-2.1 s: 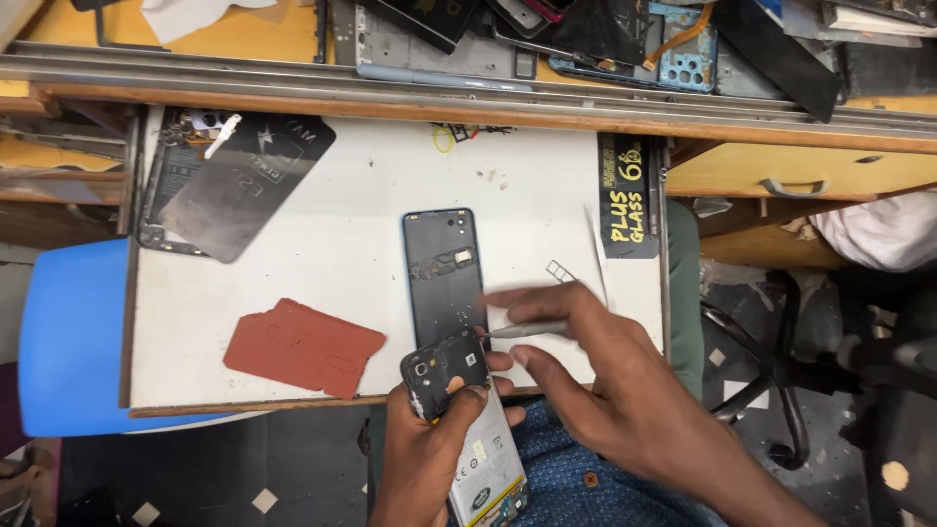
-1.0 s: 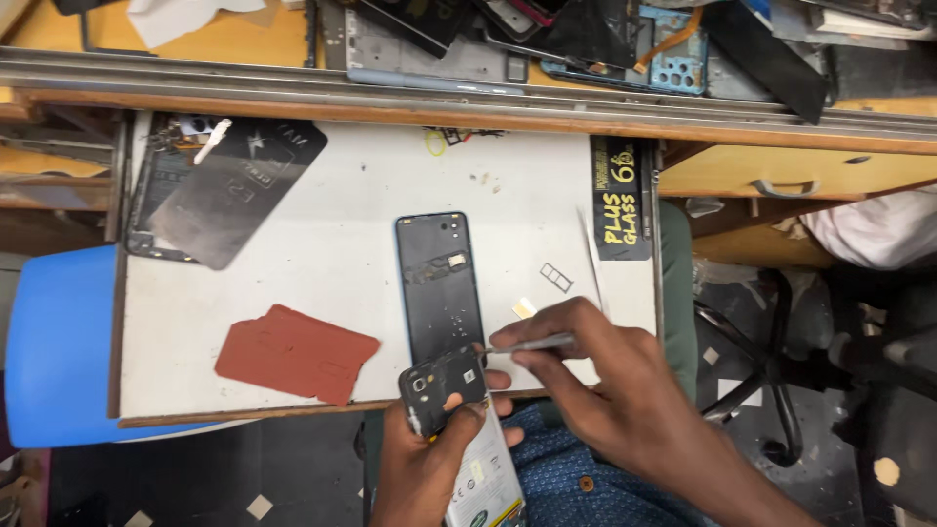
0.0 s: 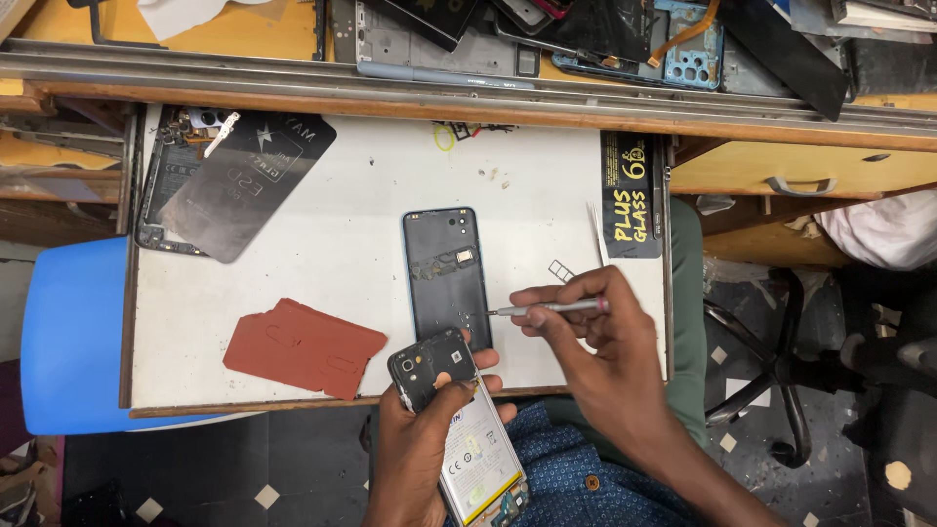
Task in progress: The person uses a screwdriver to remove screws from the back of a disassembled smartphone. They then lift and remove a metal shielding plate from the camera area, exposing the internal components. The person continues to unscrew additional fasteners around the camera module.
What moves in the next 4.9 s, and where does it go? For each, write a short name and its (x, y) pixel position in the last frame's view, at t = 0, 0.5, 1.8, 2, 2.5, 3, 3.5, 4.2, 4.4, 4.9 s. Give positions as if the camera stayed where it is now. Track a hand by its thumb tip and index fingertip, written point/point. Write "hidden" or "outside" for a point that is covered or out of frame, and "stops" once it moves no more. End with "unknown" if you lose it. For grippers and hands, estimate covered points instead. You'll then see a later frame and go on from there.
opened smartphone with exposed battery: (464, 436) (473, 438) (476, 443) (473, 442) (481, 448) (482, 452) (477, 453) (476, 455) (472, 462) (469, 450)
silver precision screwdriver with red cap: (548, 309) (548, 318) (574, 384) (588, 376) (572, 388) (555, 383) (559, 384) (542, 365) (541, 362) (522, 316)
left hand: (465, 378)/(468, 340) (476, 379)/(480, 335) (470, 361)/(489, 372) (467, 356)/(488, 367) (484, 372)/(497, 372) (477, 376)/(489, 372) (473, 380)/(478, 365) (473, 381)/(483, 370) (469, 377)/(485, 377) (460, 366)/(475, 371)
right hand: (538, 312)/(559, 300) (545, 320)/(562, 310) (562, 380)/(588, 370) (585, 373)/(620, 366) (554, 390)/(591, 375) (528, 406)/(573, 390) (539, 407)/(553, 377) (541, 387)/(547, 358) (526, 376)/(549, 362) (499, 324)/(507, 317)

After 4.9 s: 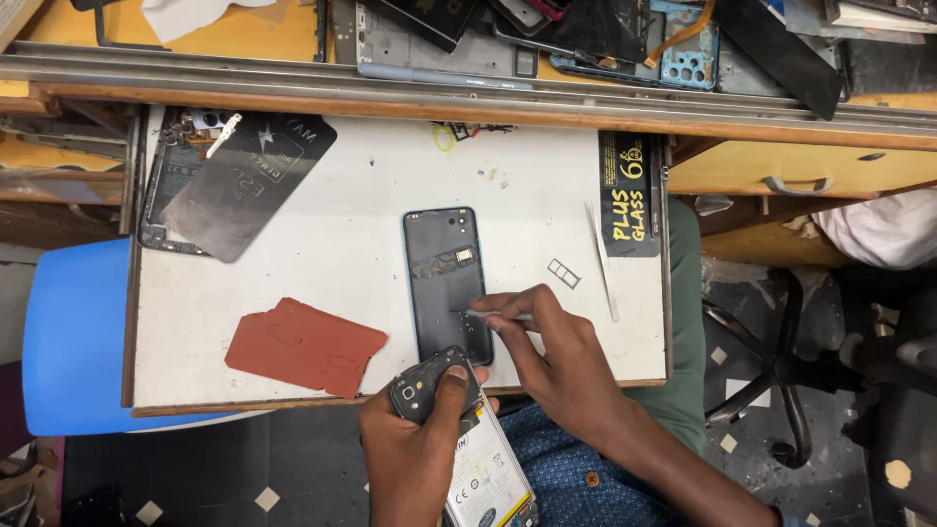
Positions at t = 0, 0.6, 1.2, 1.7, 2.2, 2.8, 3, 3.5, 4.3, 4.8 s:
opened smartphone with exposed battery: (468, 451) (475, 446) (492, 447) (491, 445) (491, 442) (492, 444) (492, 444) (493, 444) (501, 440) (505, 446)
silver precision screwdriver with red cap: (521, 316) (547, 304) (524, 340) (524, 338) (525, 337) (525, 336) (527, 336) (524, 338) (535, 365) (547, 354)
left hand: (460, 367)/(474, 372) (470, 359)/(484, 364) (487, 367)/(502, 365) (488, 362)/(501, 364) (486, 362)/(501, 362) (488, 363)/(501, 364) (486, 362)/(499, 363) (488, 365)/(502, 363) (497, 367)/(514, 363) (509, 368)/(519, 382)
right hand: (498, 325)/(507, 318) (560, 296)/(571, 292) (543, 330)/(549, 326) (542, 331)/(547, 322) (541, 331)/(547, 320) (542, 330)/(546, 319) (542, 332)/(551, 319) (541, 329)/(547, 318) (512, 400)/(550, 364) (544, 387)/(564, 349)

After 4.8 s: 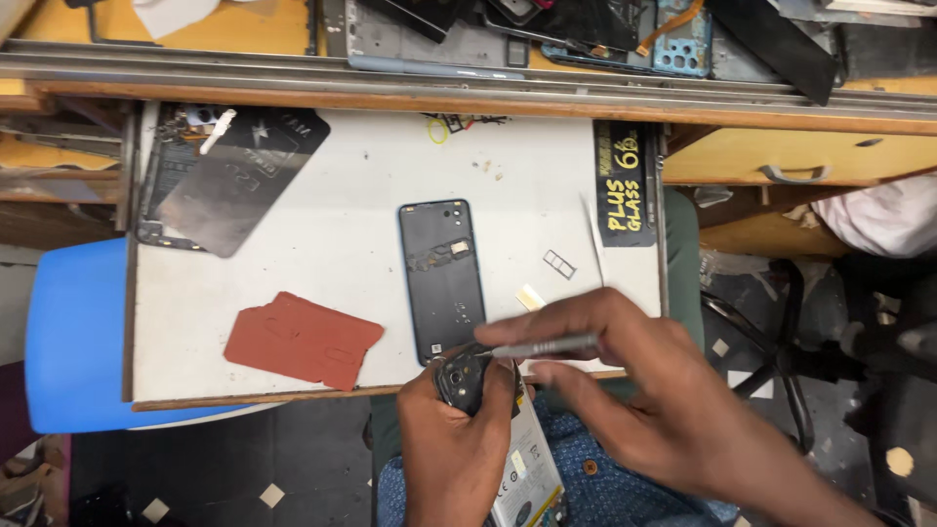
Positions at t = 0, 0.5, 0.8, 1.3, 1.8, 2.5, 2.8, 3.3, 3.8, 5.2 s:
opened smartphone with exposed battery: (502, 441) (505, 439) (506, 444) (463, 456) (471, 450) (499, 445) stops
silver precision screwdriver with red cap: (542, 347) (548, 346) (542, 352) (492, 312) (514, 309) (516, 342) (514, 339) (512, 339) (512, 338) (522, 336)
left hand: (505, 363)/(516, 377) (508, 370)/(514, 367) (507, 369)/(519, 370) (448, 370)/(461, 378) (460, 363)/(475, 372) (496, 366)/(510, 363) (497, 367)/(514, 359) (499, 365)/(516, 361) (498, 365)/(514, 375) (487, 379)/(489, 355)
right hand: (538, 380)/(558, 342) (519, 366)/(543, 312) (533, 372)/(547, 347) (488, 320)/(496, 316) (519, 302)/(525, 301) (535, 323)/(538, 328) (533, 322)/(537, 327) (530, 321)/(535, 323) (530, 323)/(532, 323) (538, 321)/(546, 311)

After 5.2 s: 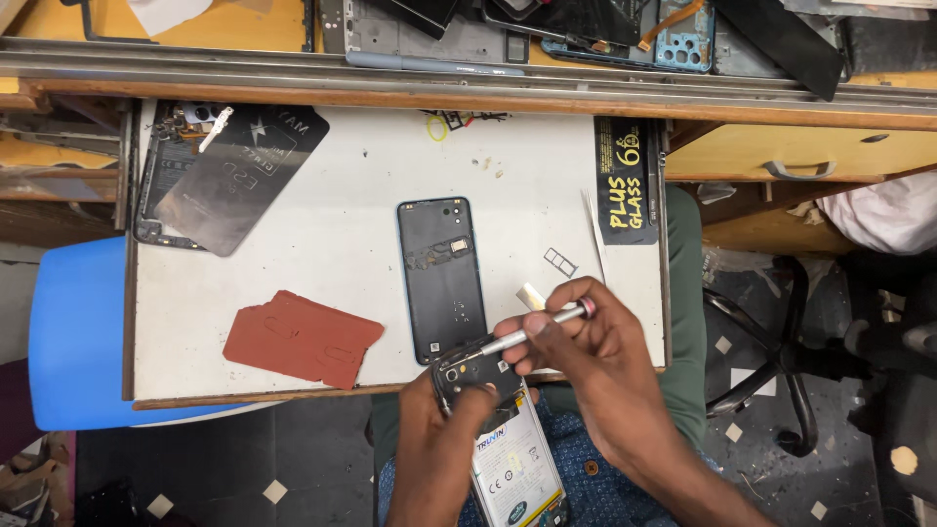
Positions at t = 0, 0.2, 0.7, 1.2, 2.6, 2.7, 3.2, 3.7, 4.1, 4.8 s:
opened smartphone with exposed battery: (502, 441) (502, 437) (505, 444) (505, 445) (461, 451) (462, 451) (476, 439) (490, 430) stops
silver precision screwdriver with red cap: (520, 335) (534, 339) (522, 357) (518, 351) (510, 316) (510, 316) (537, 316) (523, 352) (514, 359) (515, 358)
left hand: (485, 379)/(488, 354) (498, 391)/(517, 361) (503, 392)/(516, 400) (513, 382)/(521, 382) (446, 395)/(462, 384) (453, 388)/(468, 380) (374, 354)/(468, 346) (379, 348)/(486, 346) (383, 351)/(486, 344) (391, 358)/(491, 344)
right hand: (536, 321)/(544, 310) (544, 337)/(566, 321) (516, 378)/(516, 327) (513, 398)/(511, 322) (502, 323)/(514, 316) (503, 322)/(515, 315) (546, 311)/(558, 303) (534, 335)/(539, 331) (526, 343)/(533, 338) (526, 345)/(534, 336)

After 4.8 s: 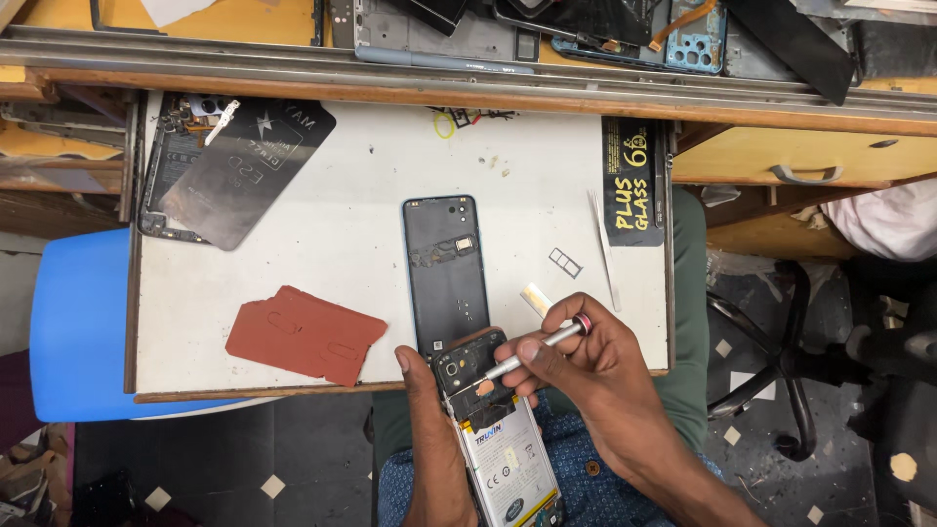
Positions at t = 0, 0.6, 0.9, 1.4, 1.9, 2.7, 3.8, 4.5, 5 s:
opened smartphone with exposed battery: (498, 430) (503, 433) (505, 434) (509, 430) (508, 431) (476, 436) (470, 432) (494, 429) (495, 430)
silver precision screwdriver with red cap: (521, 359) (543, 384) (533, 392) (534, 376) (521, 381) (562, 325) (556, 330) (526, 369) (529, 370)
left hand: (397, 356)/(497, 344) (399, 353)/(499, 348) (405, 360)/(508, 358) (462, 408)/(489, 332) (413, 354)/(526, 339) (370, 354)/(472, 358) (352, 348)/(469, 335) (375, 347)/(492, 342) (378, 347)/(490, 340)
right hand: (532, 346)/(540, 337) (513, 393)/(547, 368) (530, 425)/(525, 388) (510, 392)/(529, 352) (522, 414)/(526, 379) (549, 328)/(574, 311) (563, 321)/(577, 308) (539, 348)/(541, 340) (540, 354)/(547, 335)

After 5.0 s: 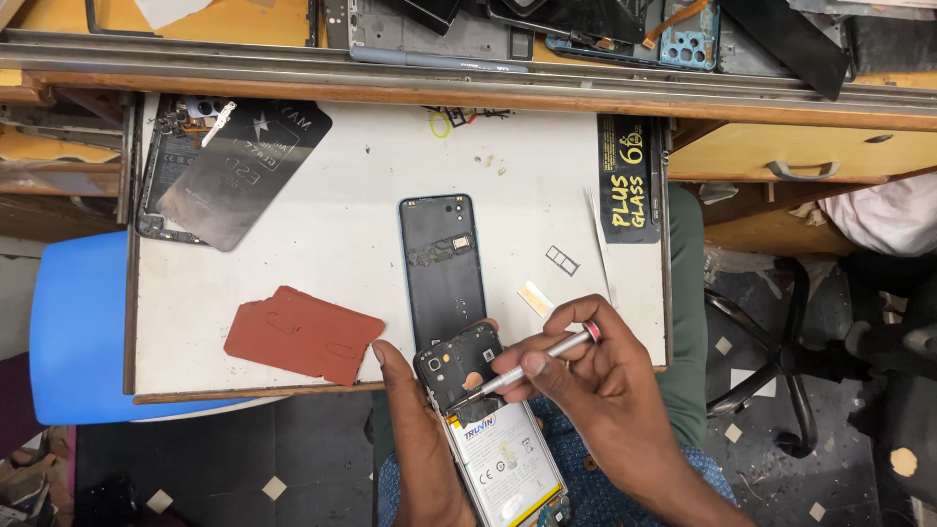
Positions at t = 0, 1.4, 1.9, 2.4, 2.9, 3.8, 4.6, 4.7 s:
opened smartphone with exposed battery: (492, 427) (490, 429) (492, 430) (498, 434) (508, 432) (479, 447) (472, 427) (478, 423)
silver precision screwdriver with red cap: (526, 367) (520, 371) (533, 384) (510, 397) (527, 406) (549, 327) (548, 314) (553, 322)
left hand: (374, 346)/(486, 338) (371, 334)/(489, 335) (374, 342)/(487, 334) (387, 342)/(495, 343) (399, 333)/(507, 342) (379, 351)/(465, 360) (368, 336)/(466, 336) (370, 332)/(471, 329)
right hand: (537, 351)/(543, 333) (530, 361)/(538, 338) (526, 395)/(537, 365) (512, 436)/(503, 380) (503, 439)/(516, 390) (547, 339)/(559, 327) (567, 308)/(572, 298) (572, 313)/(571, 302)

